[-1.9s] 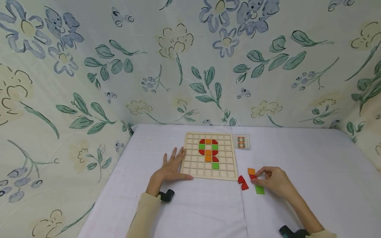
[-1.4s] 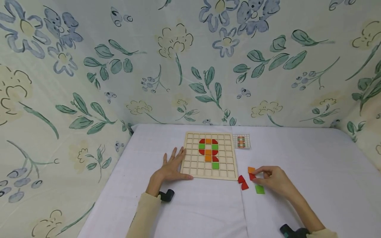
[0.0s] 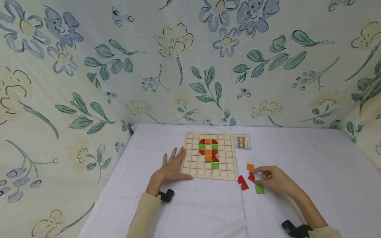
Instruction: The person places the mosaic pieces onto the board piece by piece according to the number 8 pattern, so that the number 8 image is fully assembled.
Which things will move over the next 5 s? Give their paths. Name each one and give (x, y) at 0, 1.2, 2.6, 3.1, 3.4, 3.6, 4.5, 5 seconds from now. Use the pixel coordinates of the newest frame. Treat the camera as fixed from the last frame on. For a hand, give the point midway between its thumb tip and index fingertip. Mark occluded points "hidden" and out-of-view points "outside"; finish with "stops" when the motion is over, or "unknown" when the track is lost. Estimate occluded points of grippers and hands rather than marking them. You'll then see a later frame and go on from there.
red quarter-circle mosaic piece: (252, 178) (249, 178) (217, 172) stops
right hand: (256, 180) (252, 179) (220, 174) (217, 174) (226, 170) (239, 170) (254, 169) (253, 168)

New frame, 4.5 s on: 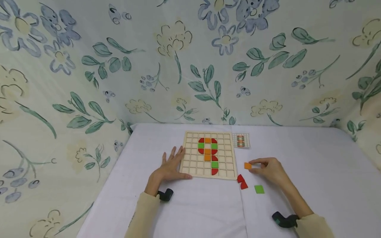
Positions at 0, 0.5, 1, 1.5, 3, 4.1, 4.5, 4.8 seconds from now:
orange square mosaic piece: (248, 165) (245, 167) (245, 166) (225, 166) (207, 171) stops
right hand: (254, 168) (252, 168) (251, 167) (230, 168) (211, 173) (230, 166) (256, 174) (251, 183)

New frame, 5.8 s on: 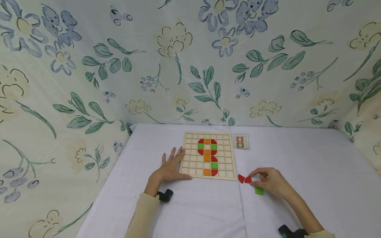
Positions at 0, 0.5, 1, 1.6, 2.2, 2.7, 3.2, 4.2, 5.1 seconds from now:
red quarter-circle mosaic piece: (248, 179) (238, 168) (208, 161) (201, 159) stops
right hand: (253, 182) (243, 170) (213, 163) (205, 160) (205, 159) (204, 159) (212, 159) (245, 180) (249, 180)

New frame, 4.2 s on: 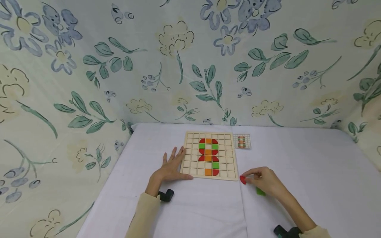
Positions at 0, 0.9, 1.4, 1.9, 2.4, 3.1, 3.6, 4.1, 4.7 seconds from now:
red quarter-circle mosaic piece: (243, 179) (245, 177) (218, 172) (202, 171) stops
green square mosaic piece: (260, 192) (260, 192) (260, 192) (260, 192) (260, 192) (260, 192) (260, 192) (260, 189) (256, 185)
right hand: (247, 180) (250, 180) (224, 174) (207, 173) (206, 173) (207, 173) (247, 176) (266, 191) (263, 187)

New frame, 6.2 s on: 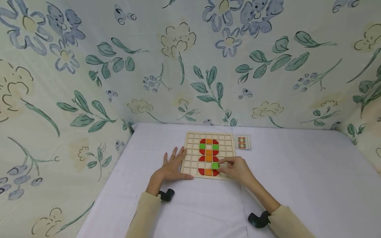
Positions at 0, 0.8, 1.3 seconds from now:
green square mosaic piece: (215, 166) (203, 164) (202, 165)
right hand: (220, 168) (208, 166) (207, 166)

